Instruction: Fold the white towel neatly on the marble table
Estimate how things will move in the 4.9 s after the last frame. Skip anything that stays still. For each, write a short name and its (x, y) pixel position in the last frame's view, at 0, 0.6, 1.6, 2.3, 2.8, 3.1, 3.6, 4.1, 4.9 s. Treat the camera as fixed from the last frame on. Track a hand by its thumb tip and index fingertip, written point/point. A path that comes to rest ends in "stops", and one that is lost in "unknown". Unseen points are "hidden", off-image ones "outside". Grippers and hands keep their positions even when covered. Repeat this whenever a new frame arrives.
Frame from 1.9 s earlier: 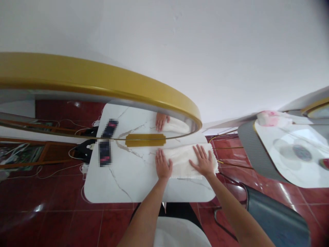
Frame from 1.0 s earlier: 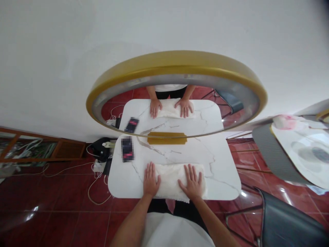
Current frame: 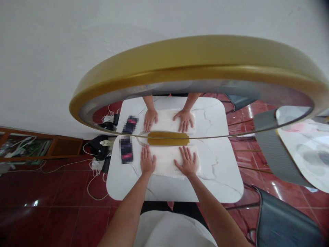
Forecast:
white towel: (170, 161) (170, 163) (172, 180) (172, 175) (172, 172) (172, 167) (171, 160) (171, 161) (170, 167)
left hand: (154, 156)/(148, 147) (154, 156)/(148, 147) (155, 173)/(150, 163) unknown
right hand: (177, 160)/(182, 148) (177, 161)/(182, 149) (180, 179)/(185, 166) unknown

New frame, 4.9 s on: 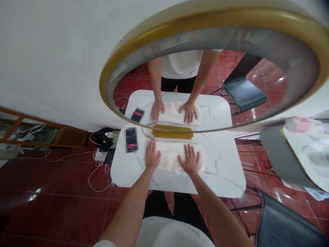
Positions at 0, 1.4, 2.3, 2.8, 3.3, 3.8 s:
white towel: (174, 157) (146, 175) (144, 172) (165, 173) (190, 173) (214, 176)
left hand: (159, 150)/(155, 140) (131, 170)/(128, 160) (128, 168)/(123, 158) (148, 168)/(143, 159) (170, 167)/(166, 157) (192, 168)/(191, 156)
right hand: (181, 156)/(187, 145) (155, 173)/(161, 161) (152, 171)/(156, 159) (173, 171)/(176, 159) (197, 171)/(201, 160) (219, 175)/(224, 163)

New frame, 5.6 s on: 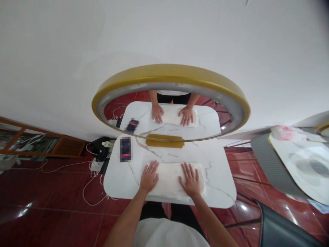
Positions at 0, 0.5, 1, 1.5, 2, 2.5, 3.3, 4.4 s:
white towel: (172, 180) (169, 170) (168, 167) (167, 164) (167, 167) (164, 180) (165, 187) (170, 184)
left hand: (156, 174)/(159, 164) (154, 165)/(157, 155) unknown

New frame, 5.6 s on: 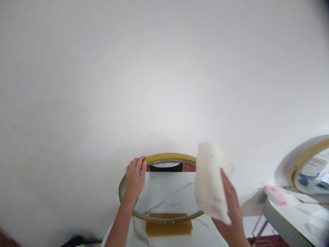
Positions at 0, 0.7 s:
white towel: (212, 180) (165, 165)
right hand: (199, 195)/(202, 177) (167, 177)/(157, 168)

